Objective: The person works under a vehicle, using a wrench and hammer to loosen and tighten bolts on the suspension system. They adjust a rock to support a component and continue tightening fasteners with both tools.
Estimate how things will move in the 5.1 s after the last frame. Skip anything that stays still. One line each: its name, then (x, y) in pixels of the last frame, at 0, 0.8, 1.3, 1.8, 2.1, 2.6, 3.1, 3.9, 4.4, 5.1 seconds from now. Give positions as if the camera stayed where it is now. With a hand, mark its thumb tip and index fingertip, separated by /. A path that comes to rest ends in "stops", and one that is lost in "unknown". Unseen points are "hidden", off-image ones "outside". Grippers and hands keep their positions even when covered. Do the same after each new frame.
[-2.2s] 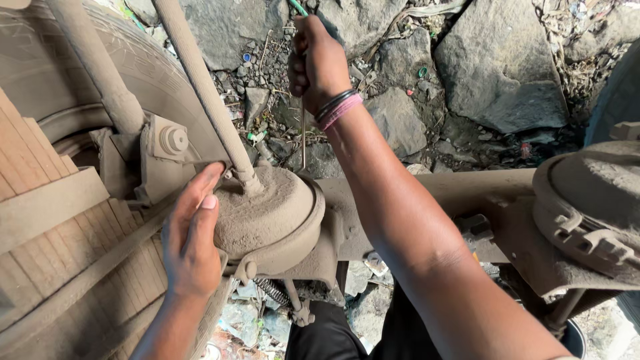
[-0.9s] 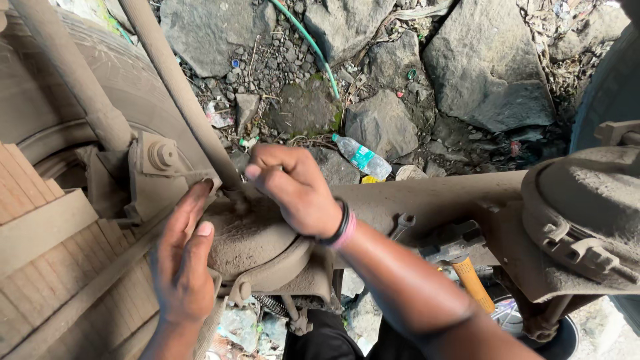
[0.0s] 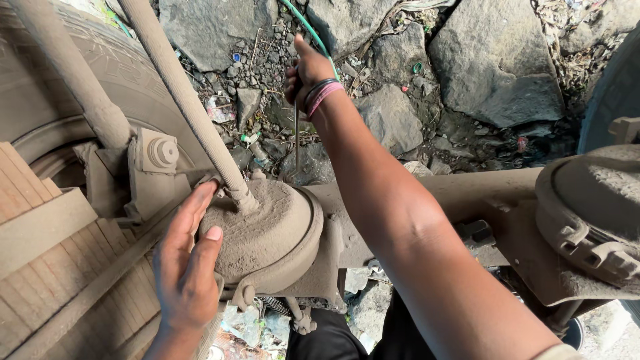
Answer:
long offset ring wrench: (297, 118) (285, 135) (314, 148) (306, 112) (307, 116) (303, 114) (291, 129) (310, 108) (305, 122) (297, 113)
left hand: (213, 230)/(207, 187) (217, 231)/(208, 188) (218, 229)/(209, 186) (220, 231)/(210, 185) (226, 227)/(213, 182) (226, 228)/(212, 184) (229, 222)/(215, 178) (232, 222)/(218, 177) (230, 215)/(214, 172) (227, 213)/(215, 172)
right hand: (299, 37)/(297, 62) (272, 55)/(264, 88) (292, 119)/(305, 138) (311, 16)/(310, 46) (314, 32)/(312, 56) (308, 29)/(309, 53) (284, 58)/(272, 86) (316, 14)/(311, 40) (304, 52)/(304, 70) (300, 30)/(294, 57)

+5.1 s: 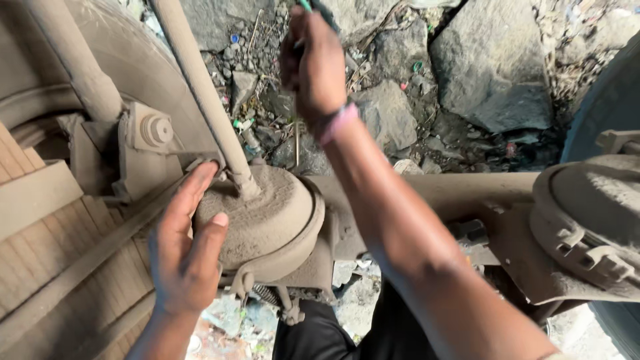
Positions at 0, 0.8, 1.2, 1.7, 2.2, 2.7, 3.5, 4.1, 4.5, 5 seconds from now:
long offset ring wrench: (296, 108) (312, 99) (299, 95) (302, 96) (295, 91) (288, 147) (308, 121) (302, 141) (403, 144) outside
left hand: (218, 219)/(205, 173) (222, 217)/(207, 169) (220, 221)/(204, 173) (221, 216)/(203, 165) (217, 213)/(202, 164) (212, 207)/(199, 153) (227, 222)/(209, 165) (222, 222)/(204, 164) (217, 218)/(200, 173) outside
right hand: (304, 15)/(296, 45) outside/(325, 22) outside/(299, 26) (305, 8)/(304, 30) outside/(288, 13) (265, 147)/(276, 152) (279, 122)/(291, 135) (275, 121)/(287, 141) (369, 117)/(377, 140) outside

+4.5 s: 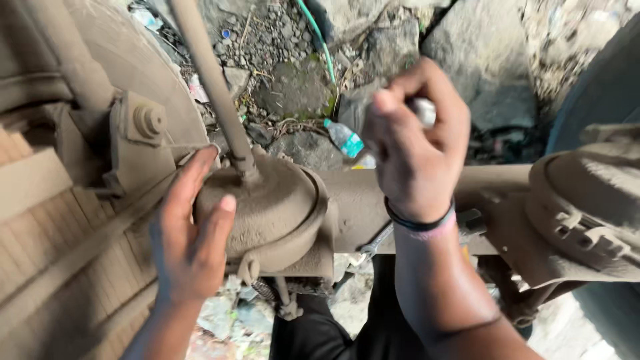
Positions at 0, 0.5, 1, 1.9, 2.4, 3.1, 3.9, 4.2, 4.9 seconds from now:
long offset ring wrench: (420, 115) outside outside (97, 297) (122, 267) (136, 260) (137, 267) (137, 264) (115, 279)
hammer with yellow handle: (466, 246) (466, 246) (464, 254) (459, 271) (300, 315) (318, 287) (371, 276) (358, 276) (356, 268)
left hand: (227, 195)/(208, 151) outside outside (125, 309)/(138, 311) (144, 276)/(162, 287) (153, 270)/(168, 277) (154, 276)/(165, 286) (152, 273)/(166, 284) (133, 289)/(147, 286)
right hand: (389, 88)/(393, 112) outside outside outside outside outside outside outside outside

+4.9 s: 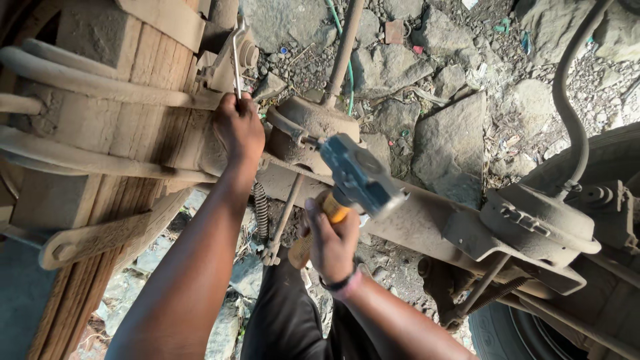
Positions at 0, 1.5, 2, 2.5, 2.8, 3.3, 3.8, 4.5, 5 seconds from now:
hammer with yellow handle: (334, 208) (335, 197) (309, 184) (335, 199) (324, 204) (312, 187) (316, 226) (310, 204) (403, 240)
right hand: (306, 199)/(309, 205) (307, 192)/(311, 196) (289, 186)/(293, 192) (311, 193)/(311, 197) (301, 199)/(303, 204) (293, 186)/(298, 191) (298, 246)/(310, 214) (289, 227)/(309, 201) (390, 245)/(406, 238)

